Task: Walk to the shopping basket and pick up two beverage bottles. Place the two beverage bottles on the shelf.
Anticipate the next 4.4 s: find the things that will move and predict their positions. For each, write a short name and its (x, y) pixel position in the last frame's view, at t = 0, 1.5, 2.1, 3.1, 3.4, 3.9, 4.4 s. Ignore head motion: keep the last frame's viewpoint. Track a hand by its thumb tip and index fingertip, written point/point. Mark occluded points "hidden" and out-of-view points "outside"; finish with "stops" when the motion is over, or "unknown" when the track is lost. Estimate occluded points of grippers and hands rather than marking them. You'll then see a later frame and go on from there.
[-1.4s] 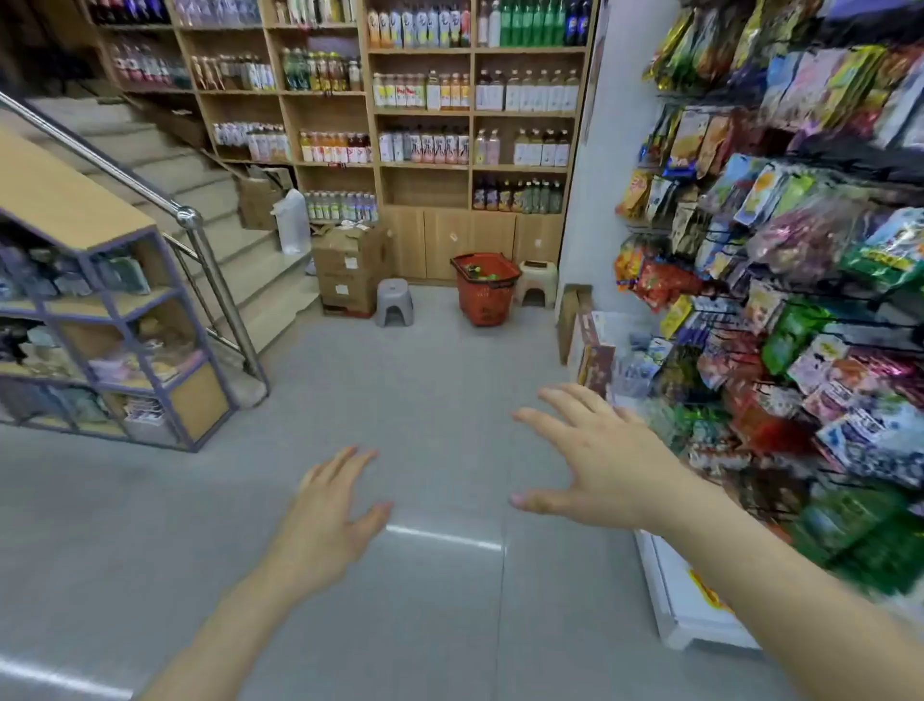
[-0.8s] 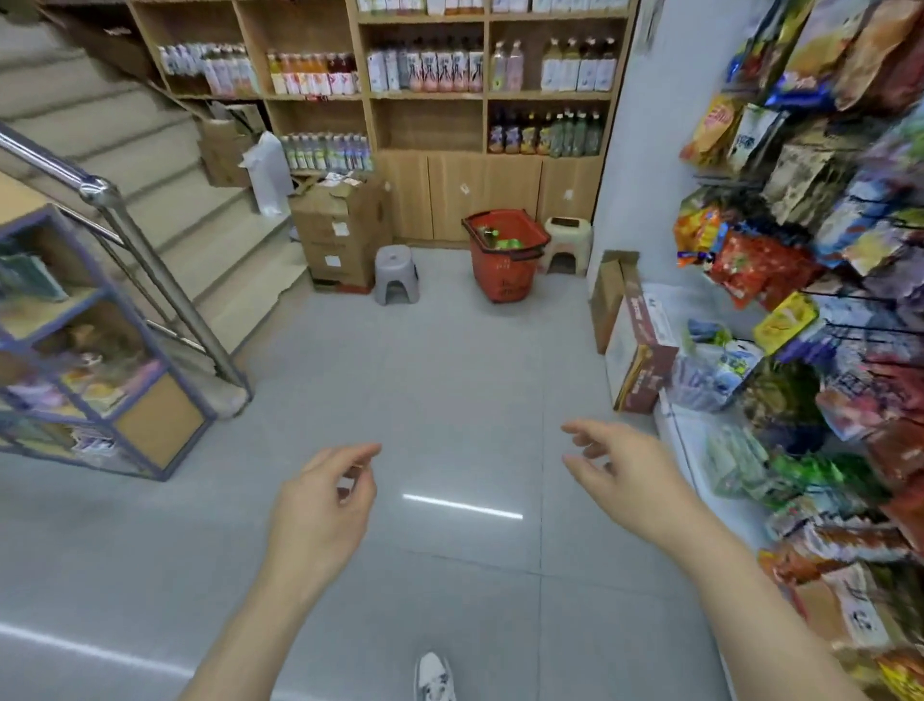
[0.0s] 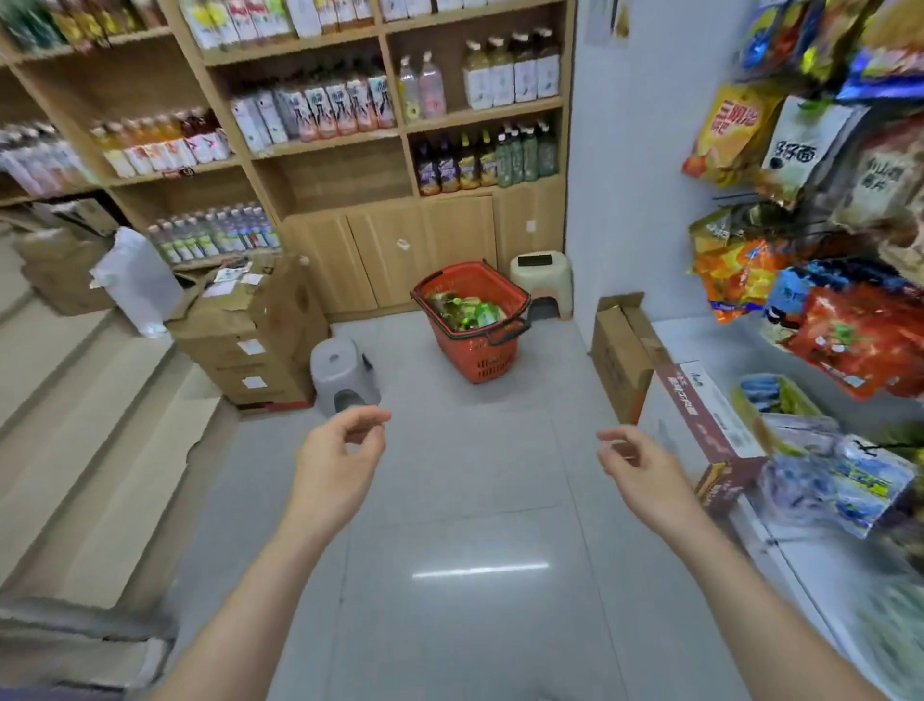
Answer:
large green tea bottle with green and white label: hidden hidden (448, 294) (406, 232) (362, 201) (339, 191) (334, 195)
large green tea bottle with green and white label: hidden (475, 242) (477, 290) (452, 257) (408, 220) (377, 196) (361, 191)
left hand: (377, 426)/(392, 416) (427, 223)/(430, 225) (442, 297)/(464, 289) (421, 247)/(430, 223) (379, 213)/(380, 190) (357, 196)/(357, 178) (371, 194)/(374, 185)
right hand: (599, 450)/(593, 442) (452, 250)/(459, 251) (464, 292)/(481, 291) (446, 242)/(459, 248) (405, 211)/(419, 216) (381, 191)/(392, 197) (366, 209)/(367, 201)

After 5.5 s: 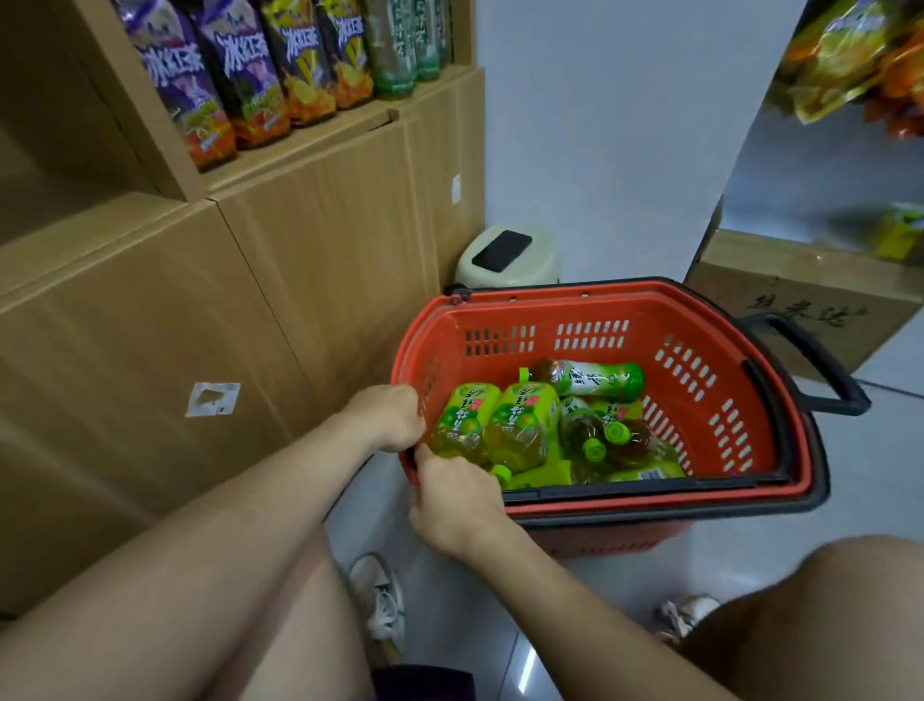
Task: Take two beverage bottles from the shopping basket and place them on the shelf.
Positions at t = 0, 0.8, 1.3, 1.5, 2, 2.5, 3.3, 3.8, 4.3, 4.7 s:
red shopping basket: (606, 412) (507, 398) stops
slim green tea bottle: (635, 444) (546, 431) (560, 332) (560, 303) (495, 367) (473, 325) outside outside outside outside
slim green tea bottle: (582, 431) (500, 416) (538, 414) (519, 378) (498, 446) (471, 408) outside outside outside outside
left hand: (415, 420)/(404, 410) (519, 439)/(527, 419) (522, 431)/(513, 410) (500, 368)/(483, 350) (465, 466)/(456, 412) (445, 355)/(445, 354) outside outside outside outside
right hand: (414, 488)/(417, 459) (539, 415)/(539, 396) (562, 293)/(577, 281) (564, 254)/(580, 242) (478, 342)/(494, 326) (459, 282)/(467, 262) outside outside outside (135, 254)/(82, 143)

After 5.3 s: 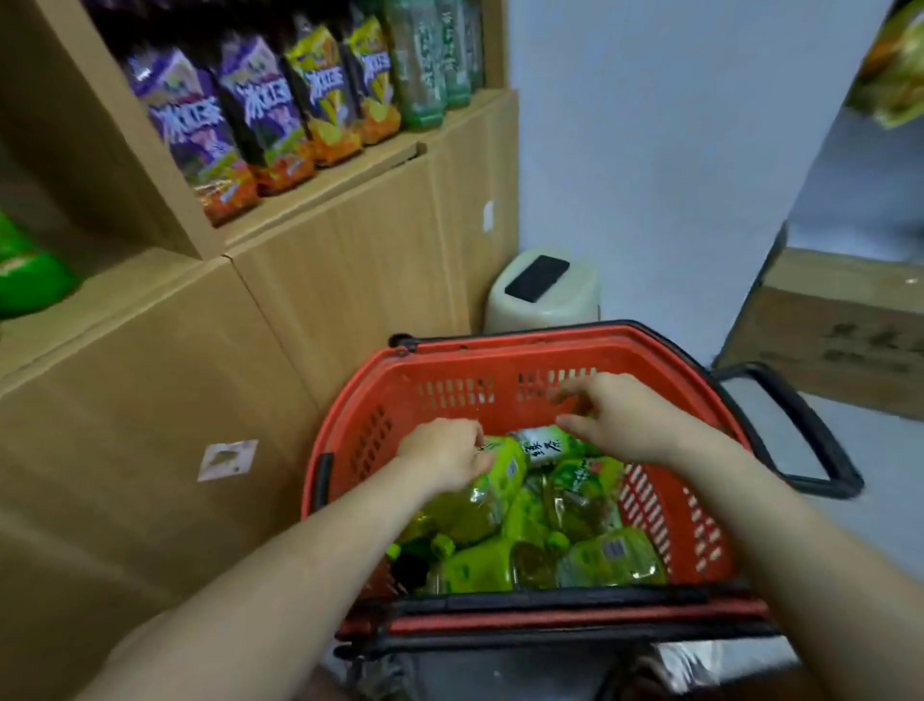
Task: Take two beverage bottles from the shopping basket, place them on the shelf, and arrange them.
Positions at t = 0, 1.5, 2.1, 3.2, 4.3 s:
large yellow-green plum tea bottle: (580, 496) (595, 461) (544, 426) hidden outside
large yellow-green plum tea bottle: (479, 494) (504, 546) (454, 482) hidden outside
left hand: (493, 455)/(476, 441) (531, 552)/(526, 526) (478, 494)/(459, 376) outside outside
right hand: (554, 420)/(547, 397) (555, 483)/(564, 383) (490, 414)/(526, 328) unknown

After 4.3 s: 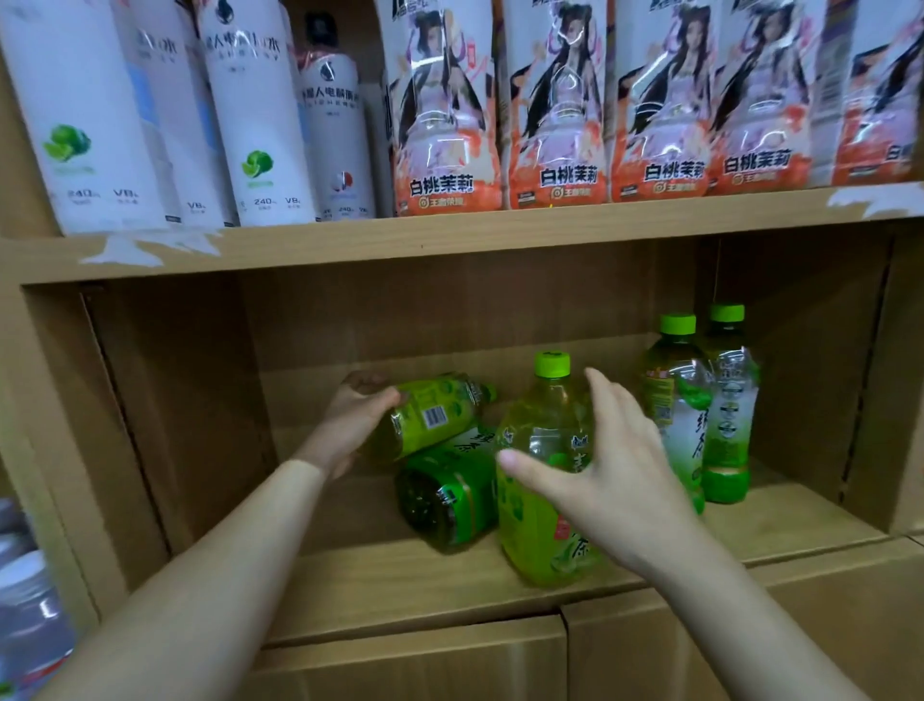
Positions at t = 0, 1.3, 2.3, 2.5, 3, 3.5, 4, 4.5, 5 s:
large green tea bottle with green and white label: (452, 489) (426, 567) (280, 477) (286, 457) (291, 418) stops
large yellow-green plum tea bottle: (549, 474) (572, 476) (573, 468) (573, 468) (573, 468) (573, 468) (558, 479) (553, 472) (303, 446)
large yellow-green plum tea bottle: (430, 413) (425, 444) (425, 444) (425, 444) (401, 466) (395, 509) (429, 522) (409, 530) (443, 516)
left hand: (409, 394)/(392, 382) (465, 566)/(409, 458) (308, 517)/(278, 418) (307, 489)/(285, 402) (278, 427)/(313, 377) (444, 471)/(375, 435) (469, 488)/(426, 453) (582, 490)/(521, 411) (349, 448)/(271, 377)
right hand: (501, 456)/(583, 363) (554, 486)/(612, 388) (336, 495)/(330, 416) (354, 481)/(363, 413) (378, 510)/(350, 454) (486, 503)/(476, 453) (524, 524)/(603, 407) (519, 527)/(614, 404) (421, 562)/(430, 461)

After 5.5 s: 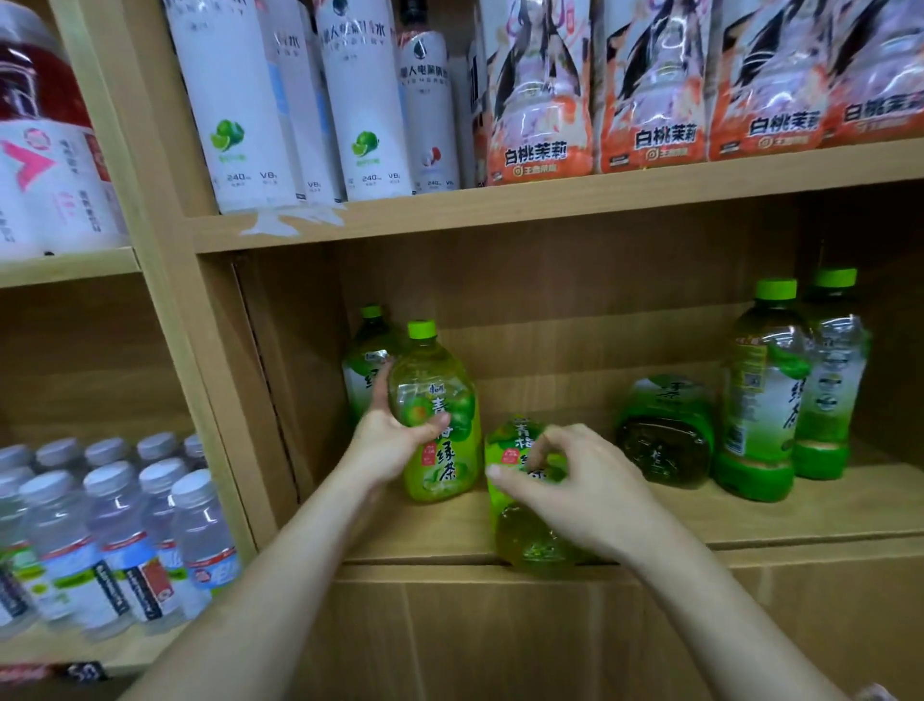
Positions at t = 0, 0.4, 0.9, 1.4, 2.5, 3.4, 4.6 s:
large green tea bottle with green and white label: (664, 431) (664, 431) (664, 431) (664, 431) (664, 431) (621, 460) (508, 441)
large yellow-green plum tea bottle: (433, 416) (437, 413) (476, 386) (481, 365) stops
large yellow-green plum tea bottle: (531, 491) (558, 485) (557, 398) (572, 408) (549, 365) stops
left hand: (452, 422)/(399, 361) (448, 450)/(396, 357) (481, 419)/(437, 344) (546, 430)/(543, 361) (490, 393)/(476, 328) (644, 419)/(599, 430) (530, 468)/(494, 416)
right hand: (486, 473)/(522, 453) (524, 478)/(575, 403) (516, 465)/(576, 367) (541, 426)/(619, 364) (532, 381)/(574, 314) (648, 447)/(640, 411) (514, 465)/(544, 410)

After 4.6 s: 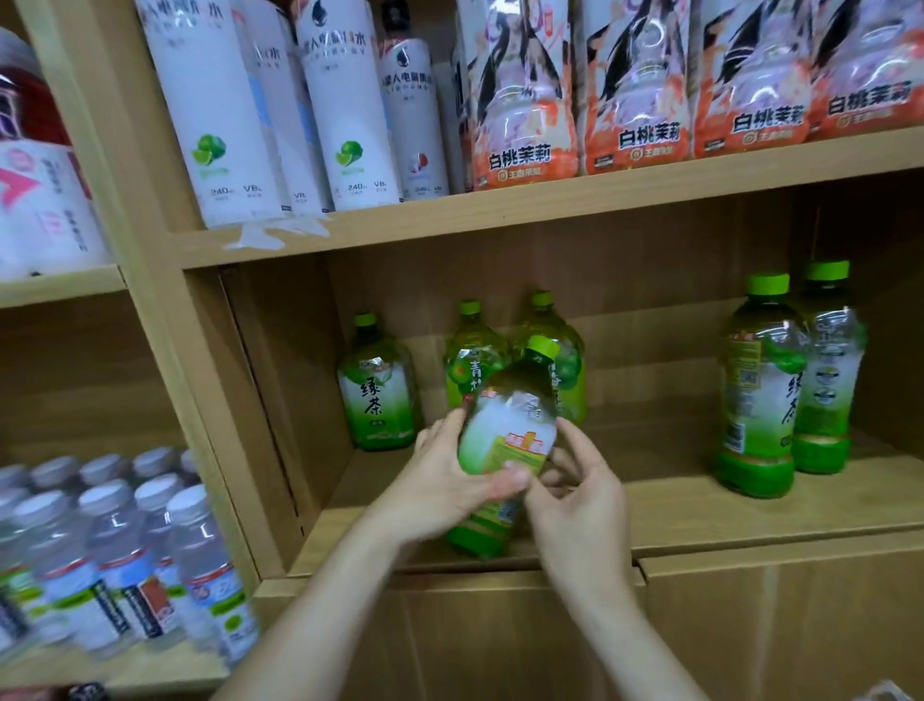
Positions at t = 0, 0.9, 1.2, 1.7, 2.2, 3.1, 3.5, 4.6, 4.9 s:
large green tea bottle with green and white label: (505, 445) (412, 431) (376, 413) (367, 409) stops
slim green tea bottle: (761, 387) (761, 387) (761, 387) (761, 387) (761, 387) (685, 360) (697, 348) (727, 333) (728, 332)
slim green tea bottle: (826, 369) (826, 369) (826, 369) (826, 369) (826, 369) (788, 369) (782, 347) (775, 328) (775, 326)
left hand: (526, 474)/(490, 422) (401, 448)/(387, 380) (398, 427)/(344, 363) (393, 421)/(352, 355) (665, 417)/(633, 367) (711, 390)/(672, 370) (710, 378)/(685, 363) (736, 372)/(705, 355) (740, 368)/(706, 353)
right hand: (510, 470)/(538, 414) (415, 471)/(439, 400) (396, 406)/(408, 380) (486, 408)/(488, 383) (782, 399)/(813, 346) (746, 407)/(804, 371) (744, 374)/(800, 351) (778, 366)/(791, 337) (776, 371)/(786, 339)

